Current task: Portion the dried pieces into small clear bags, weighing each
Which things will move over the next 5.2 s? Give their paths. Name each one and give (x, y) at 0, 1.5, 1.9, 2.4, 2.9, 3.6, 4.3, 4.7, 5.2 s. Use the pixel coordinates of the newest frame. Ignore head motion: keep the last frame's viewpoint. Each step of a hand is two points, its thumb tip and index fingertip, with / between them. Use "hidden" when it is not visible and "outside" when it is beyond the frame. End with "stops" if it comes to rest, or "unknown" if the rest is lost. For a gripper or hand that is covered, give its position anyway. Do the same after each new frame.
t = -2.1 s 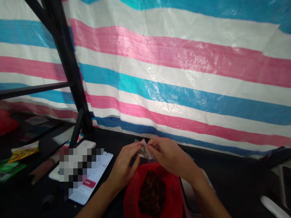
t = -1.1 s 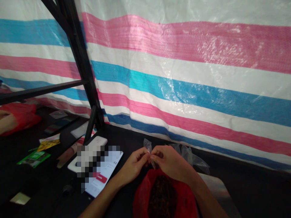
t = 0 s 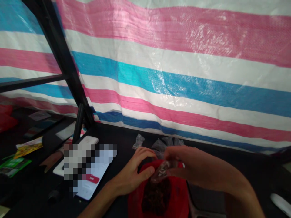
red plastic bag of dried pieces: (157, 193) (157, 193) (157, 193) (157, 193) (158, 205) (151, 207) (152, 206) (151, 202) (151, 202)
small clear zip bag: (163, 171) (161, 176) (152, 147) (160, 161) stops
small clear zip bag: hidden hidden hidden (146, 154) (146, 154) (146, 154) (146, 154) (148, 150) (153, 150)
small clear plastic scoop cup: hidden hidden hidden hidden hidden hidden (176, 193) (157, 168) (162, 169)
left hand: (156, 169)/(159, 162) (166, 193)/(165, 170) (138, 144)/(141, 138) (147, 170)/(143, 152) (126, 180)/(133, 161) outside/(144, 191) (132, 190)/(143, 172) (138, 161)/(153, 160) (145, 161)/(155, 148)
right hand: (169, 170)/(168, 168) (170, 164)/(163, 171) (164, 140)/(160, 133) (173, 179)/(167, 186) (183, 192)/(176, 190) (186, 199)/(174, 191) (182, 193)/(175, 189) (159, 176)/(155, 157) (167, 177)/(163, 164)

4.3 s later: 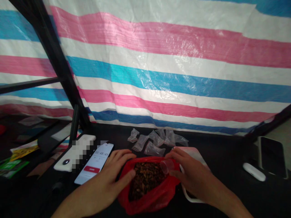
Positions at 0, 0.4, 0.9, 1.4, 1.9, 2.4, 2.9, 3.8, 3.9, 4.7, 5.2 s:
red plastic bag of dried pieces: (148, 183) (147, 181) (147, 181) (147, 181) (147, 181) (143, 181) (142, 175) (140, 164) (139, 165) (139, 165) (140, 170)
small clear zip bag: (140, 143) (143, 139) (146, 137) (148, 145) (136, 140) (137, 151) (136, 146) (137, 145) (139, 149) (143, 155) (140, 152)
small clear plastic scoop cup: (166, 167) (149, 148) (154, 150) (154, 155) (158, 150) (157, 170) (154, 166) (149, 159) (150, 155) (150, 153) (156, 163)
left hand: (129, 168)/(138, 154) (134, 150)/(148, 148) (140, 146)/(147, 135) (146, 144)/(149, 140) (143, 136)/(144, 140) (141, 160)/(140, 157) (142, 150)/(141, 150) (143, 147)/(145, 143) (143, 149)/(146, 147) (149, 161)/(151, 153) (143, 158)/(143, 154)
right hand: (170, 166)/(165, 163) (151, 154)/(147, 140) (158, 156)/(154, 145) (158, 160)/(153, 148) (161, 155)/(156, 146) (159, 173)/(151, 169) (154, 172)/(143, 165) (152, 163)/(145, 155) (152, 158)/(147, 151) (152, 158)/(148, 148) (160, 164)/(153, 163)

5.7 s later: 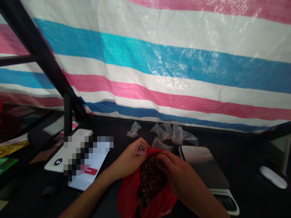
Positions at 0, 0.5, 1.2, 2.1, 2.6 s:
red plastic bag of dried pieces: (148, 183) (142, 184) (142, 186) (153, 186) (151, 185)
small clear zip bag: (141, 148) (140, 148) (138, 144) (139, 156) (137, 145)
left hand: (149, 153)/(148, 151) (148, 153)/(147, 150) (145, 146)/(145, 145) (141, 170)/(145, 159) (146, 150)/(145, 146)
right hand: (166, 168)/(154, 160) (158, 171)/(144, 164) (158, 182)/(141, 176) (166, 172)/(152, 163) (161, 169)/(151, 159)

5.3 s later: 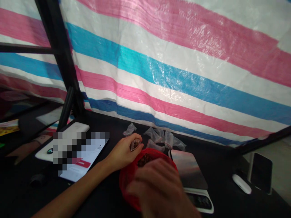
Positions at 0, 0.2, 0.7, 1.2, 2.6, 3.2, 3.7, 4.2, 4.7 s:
red plastic bag of dried pieces: (141, 170) (141, 170) (146, 179) (148, 170) (153, 177) (153, 177) (152, 180) (151, 187) (151, 187)
small clear zip bag: (135, 145) (131, 140) (135, 151) (135, 144) (138, 147) (139, 149) (138, 151) (137, 145) (143, 153)
small clear plastic scoop cup: hidden (157, 171) (154, 170) (150, 153) (157, 150) (156, 151) (152, 157) (154, 150) (150, 155)
left hand: (143, 143)/(143, 143) (134, 140)/(134, 140) (138, 170)/(142, 155) (143, 154)/(143, 143) (146, 153)/(146, 142) (148, 154)/(147, 144) (147, 155)/(146, 145) (144, 149)/(143, 137) (150, 158)/(149, 148)
right hand: (145, 183)/(139, 180) (162, 169)/(151, 168) (157, 173)/(148, 165) (157, 162)/(148, 154) (160, 156)/(154, 147) (157, 155)/(154, 146) (151, 160)/(148, 151) (156, 154)/(153, 145) (157, 159)/(148, 151)

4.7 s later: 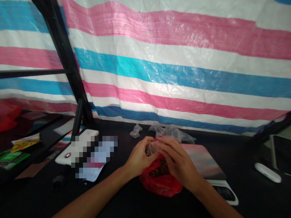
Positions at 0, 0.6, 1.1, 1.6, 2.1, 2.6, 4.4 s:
red plastic bag of dried pieces: (160, 176) (161, 168) (160, 166) (158, 167) (158, 165) (158, 162) (158, 166)
small clear zip bag: (151, 149) (144, 145) (141, 141) (139, 139) (139, 139) (138, 138) (140, 182)
small clear plastic scoop cup: (157, 147) (165, 149) (161, 150) (161, 159) (160, 159) hidden (159, 160)
left hand: (158, 152)/(156, 144) (146, 149)/(145, 145) (146, 145)/(144, 141) (144, 143)/(143, 140) (145, 143)/(143, 140) (144, 141)/(142, 137) (152, 172)/(144, 177)
right hand: (164, 151)/(155, 143) (171, 153)/(161, 148) (165, 154)/(156, 147) (165, 161)/(155, 156) (165, 162)/(153, 157) (167, 165)/(151, 156) (161, 162)/(153, 158)

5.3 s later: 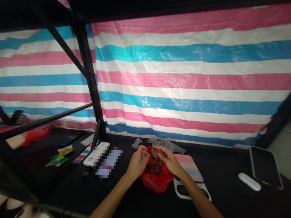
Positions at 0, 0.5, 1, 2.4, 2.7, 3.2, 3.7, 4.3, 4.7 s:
red plastic bag of dried pieces: (156, 172) (156, 172) (156, 172) (156, 172) (156, 172) (156, 168) (154, 169) (152, 166) (153, 165)
small clear zip bag: (145, 154) (148, 157) (149, 155) (143, 153) (146, 155) (182, 159) stops
small clear plastic scoop cup: (156, 154) (151, 152) (150, 149) (148, 155) (149, 156) stops
left hand: (149, 154)/(148, 152) (150, 160)/(150, 150) (154, 158)/(152, 151) (142, 150)/(147, 144) (146, 154)/(149, 142) (145, 153)/(148, 150) (136, 153)/(141, 152) (137, 151)/(141, 155) (137, 151)/(141, 155)
right hand: (157, 152)/(153, 149) (153, 158)/(147, 151) (153, 156)/(150, 150) (152, 163)/(148, 151) (149, 160)/(147, 151) (183, 156)/(178, 157) (183, 145)/(178, 144) (186, 163)/(178, 148) (184, 170)/(176, 151)

